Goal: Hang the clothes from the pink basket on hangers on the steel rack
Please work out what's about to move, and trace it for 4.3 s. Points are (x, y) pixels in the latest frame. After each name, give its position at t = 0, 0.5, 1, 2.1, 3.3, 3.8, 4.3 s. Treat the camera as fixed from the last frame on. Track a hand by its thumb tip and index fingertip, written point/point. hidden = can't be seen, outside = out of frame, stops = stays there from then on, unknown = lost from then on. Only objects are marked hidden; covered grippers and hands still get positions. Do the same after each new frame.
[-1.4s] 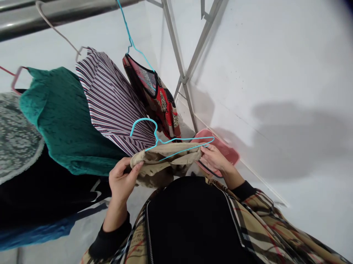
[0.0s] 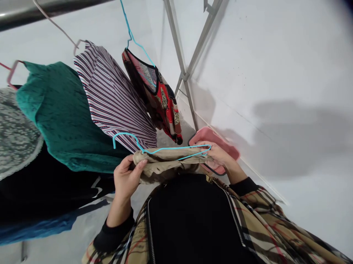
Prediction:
khaki shirt: (172, 163) (169, 164) (176, 157) (187, 156) (215, 155) (200, 109) (189, 79)
turquoise hanger: (164, 150) (162, 153) (163, 155) (180, 144) (197, 131) (183, 76) (170, 24)
left hand: (145, 160)/(141, 159) (143, 163)/(140, 164) (149, 165)/(147, 166) (165, 158)/(162, 154) (169, 135)/(170, 132) (184, 133)/(180, 115) (176, 153)/(174, 145)

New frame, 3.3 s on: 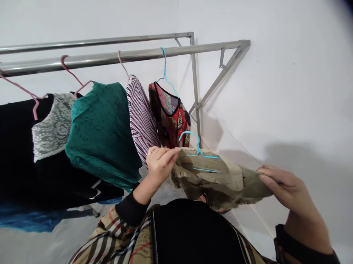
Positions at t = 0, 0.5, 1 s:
khaki shirt: (215, 182) (207, 136) (202, 110)
turquoise hanger: (201, 155) (197, 108) (194, 73)
left hand: (177, 153)/(178, 150) (189, 155)/(189, 138) (179, 172)/(178, 164)

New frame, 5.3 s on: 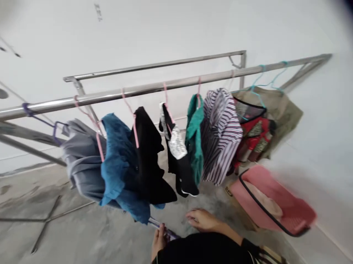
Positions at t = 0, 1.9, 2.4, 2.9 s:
khaki shirt: (276, 117) (276, 117) (276, 117) (271, 123)
turquoise hanger: (272, 85) (272, 85) (272, 85) (260, 87)
purple hanger: (168, 232) (331, 76) (351, 76) (351, 76)
pale grey hanger: (159, 225) (329, 74) (343, 76) (343, 76)
left hand: (173, 235)/(171, 226) (262, 170)/(255, 172) (272, 151)/(264, 148) (227, 124)/(222, 113)
right hand: (189, 225)/(182, 221) (327, 89)/(316, 95) (303, 103)/(299, 95) (272, 109)/(261, 106)

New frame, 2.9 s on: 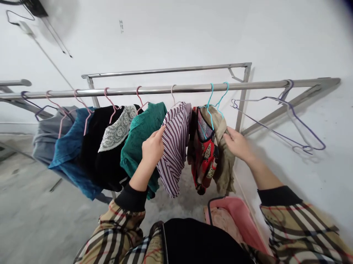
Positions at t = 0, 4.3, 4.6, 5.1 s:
khaki shirt: (222, 150) (173, 139) stops
turquoise hanger: (217, 107) hidden hidden (172, 104)
white lace top: hidden (252, 219) (252, 210) (177, 196)
striped shirt: (174, 147) (142, 141) stops
left hand: (160, 137)/(164, 126) (235, 206)/(241, 220) unknown
right hand: (224, 134)/(219, 128) (253, 231)/(245, 228) (231, 226)/(222, 218) (214, 183)/(218, 169)

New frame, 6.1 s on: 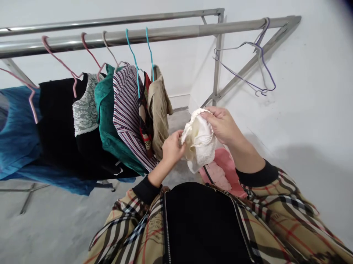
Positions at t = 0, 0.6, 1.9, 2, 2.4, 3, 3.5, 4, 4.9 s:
pale grey hanger: (243, 66) (243, 66) (243, 61) (243, 61) (247, 53) (220, 151) (216, 154) (211, 157) (213, 158)
white lace top: (199, 139) (192, 141) (202, 157) (201, 157) (197, 157) (192, 151) (190, 158) (196, 154) (191, 151)
left hand: (184, 143)/(183, 132) (164, 117)/(165, 110) (195, 139)/(195, 138) (192, 140)/(193, 138) (187, 136)/(188, 134) (185, 132)/(182, 130) (184, 137)/(182, 136) (192, 146)/(194, 144) (203, 154)/(206, 149)
right hand: (200, 111)/(199, 117) (221, 109)/(221, 115) (260, 78)/(253, 82) (262, 78)/(256, 80) (268, 81)/(263, 82) (235, 154)/(227, 159) (235, 157)/(227, 161) (222, 156)/(217, 161) (216, 154)/(213, 161)

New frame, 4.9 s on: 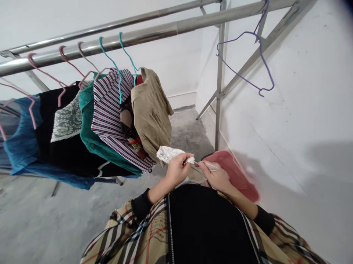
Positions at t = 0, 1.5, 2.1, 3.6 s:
pale grey hanger: (199, 166) (198, 174) (172, 156) (199, 147)
white lace top: (175, 157) (177, 175) (178, 164) (203, 164)
left hand: (187, 161)/(192, 156) (182, 172)/(185, 167) (159, 159)/(160, 155) (168, 151)/(169, 146)

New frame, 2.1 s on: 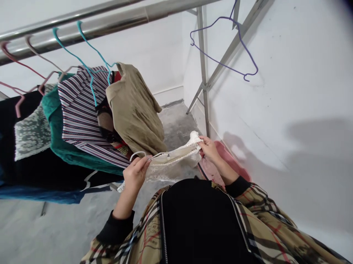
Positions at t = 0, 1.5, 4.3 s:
pale grey hanger: (163, 155) (189, 142) hidden
white lace top: (172, 161) (196, 157) (159, 131)
left hand: (149, 161)/(150, 156) (158, 151)/(159, 146) (188, 179)/(188, 179)
right hand: (198, 142)/(195, 138) (217, 142)/(224, 148) (213, 162)/(213, 163)

